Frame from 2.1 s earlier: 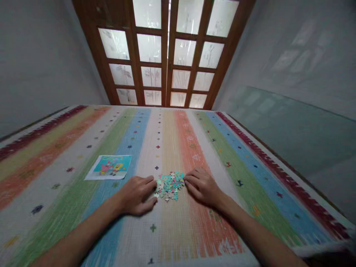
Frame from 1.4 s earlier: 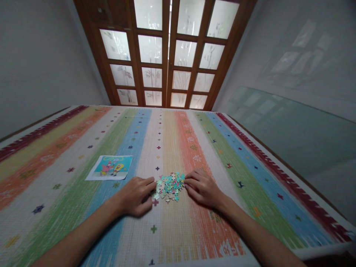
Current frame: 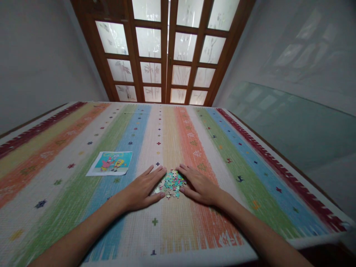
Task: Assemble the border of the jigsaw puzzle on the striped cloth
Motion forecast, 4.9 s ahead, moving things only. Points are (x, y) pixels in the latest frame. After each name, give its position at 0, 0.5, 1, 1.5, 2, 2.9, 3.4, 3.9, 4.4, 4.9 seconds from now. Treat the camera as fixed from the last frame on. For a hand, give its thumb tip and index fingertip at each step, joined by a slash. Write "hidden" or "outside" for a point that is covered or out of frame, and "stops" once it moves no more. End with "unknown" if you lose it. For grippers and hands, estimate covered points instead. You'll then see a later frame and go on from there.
left hand: (163, 196)/(169, 171) (163, 197)/(170, 173) (162, 190)/(166, 187) (160, 180)/(163, 179) (158, 194)/(150, 195) (155, 185)/(152, 190) (163, 196)/(161, 197) (162, 195)/(166, 195) (165, 200)/(164, 203) (166, 201)/(162, 207)
right hand: (181, 191)/(176, 169) (182, 187)/(175, 172) (182, 190)/(172, 182) (181, 193)/(171, 183) (181, 194)/(172, 183) (185, 184)/(178, 178) (184, 185)/(177, 178) (186, 183)/(179, 181) (175, 202)/(173, 198) (178, 197)/(177, 199)

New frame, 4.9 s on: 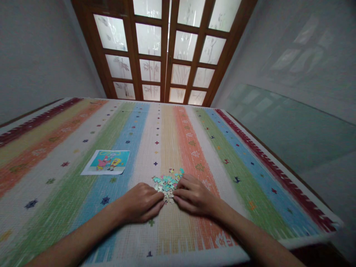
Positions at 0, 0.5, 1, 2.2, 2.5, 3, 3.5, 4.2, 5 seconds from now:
pile of jigsaw pieces: (168, 185) (169, 187) (169, 187) (170, 193) (168, 194) (167, 196) stops
turquoise jigsaw piece: hidden hidden hidden hidden (159, 184) (151, 168) (150, 170) (150, 163) (149, 157)
left hand: (163, 202)/(159, 207) (162, 198)/(158, 204) (155, 186)/(156, 181) (160, 192)/(158, 196) (156, 183)/(156, 186) (148, 170)/(146, 174) (152, 179)/(150, 182) (151, 175)/(152, 168) (149, 172)/(149, 162)
right hand: (175, 198)/(174, 199) (179, 190)/(178, 195) (179, 186)/(177, 187) (171, 200)/(167, 177) (172, 200)/(166, 180) (170, 207)/(163, 185) (169, 208)/(161, 183) (167, 213)/(159, 186) (171, 211)/(163, 188)

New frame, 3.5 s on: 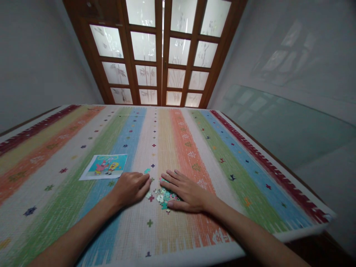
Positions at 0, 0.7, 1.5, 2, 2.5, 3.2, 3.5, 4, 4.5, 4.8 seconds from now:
turquoise jigsaw piece: (147, 171) (147, 165) (146, 159) (146, 159) (137, 157) stops
pale green jigsaw piece: (149, 195) (149, 195) (149, 195) (149, 195) (149, 195) (148, 196) (148, 188) (147, 177) (146, 168) (144, 162)
left hand: (150, 180)/(148, 184) (149, 177)/(150, 170) (147, 174)/(146, 164) (148, 174)/(147, 163) (144, 168)/(139, 160) (148, 200)/(151, 197) (146, 176)/(143, 178) (148, 177)/(145, 182) (147, 176)/(145, 177) (146, 175)/(147, 168)

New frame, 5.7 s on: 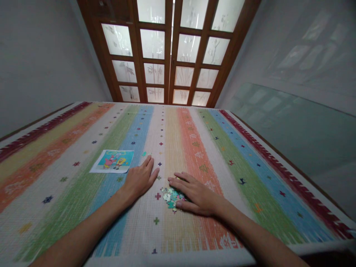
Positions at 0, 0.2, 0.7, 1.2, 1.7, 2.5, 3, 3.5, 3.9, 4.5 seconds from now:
jigsaw piece with dark patch: hidden hidden hidden hidden hidden hidden hidden hidden (159, 175) (153, 161)
left hand: (156, 169)/(154, 161) (155, 168)/(152, 160) (153, 167)/(151, 159) (152, 167)/(150, 159) (151, 168)/(148, 157) (152, 171)/(153, 167) (161, 195)/(165, 194) (163, 192)/(160, 194) (157, 183)/(154, 187) (160, 177)/(154, 170)

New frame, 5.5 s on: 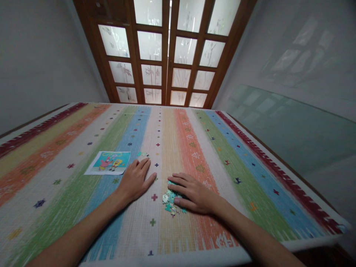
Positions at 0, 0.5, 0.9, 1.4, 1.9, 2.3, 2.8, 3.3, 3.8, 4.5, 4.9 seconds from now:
whitish jigsaw piece: (165, 198) (165, 198) (165, 198) (165, 198) (165, 198) (165, 198) (165, 197) (165, 196) (156, 179) (156, 177) (156, 167)
left hand: (155, 173)/(153, 164) (157, 173)/(153, 161) (158, 171)/(154, 159) (155, 168)/(152, 159) (154, 168)/(151, 159) (154, 169)/(153, 163) (165, 199)/(161, 200) (164, 198)/(160, 201) (155, 176)/(155, 179) (159, 185)/(152, 190) (161, 182)/(159, 173)

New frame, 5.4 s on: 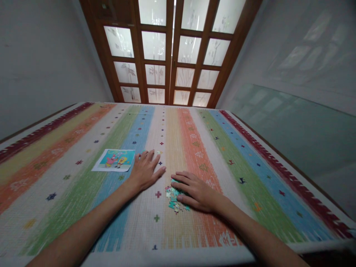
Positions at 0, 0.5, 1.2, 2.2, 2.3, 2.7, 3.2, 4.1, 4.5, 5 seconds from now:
left hand: (164, 167)/(160, 157) (161, 164)/(158, 154) (161, 165)/(161, 155) (160, 165)/(162, 158) (160, 165)/(162, 158) (159, 165)/(160, 159) (158, 165)/(159, 159) (166, 194)/(165, 197) (168, 195)/(163, 200) (164, 181)/(159, 187)

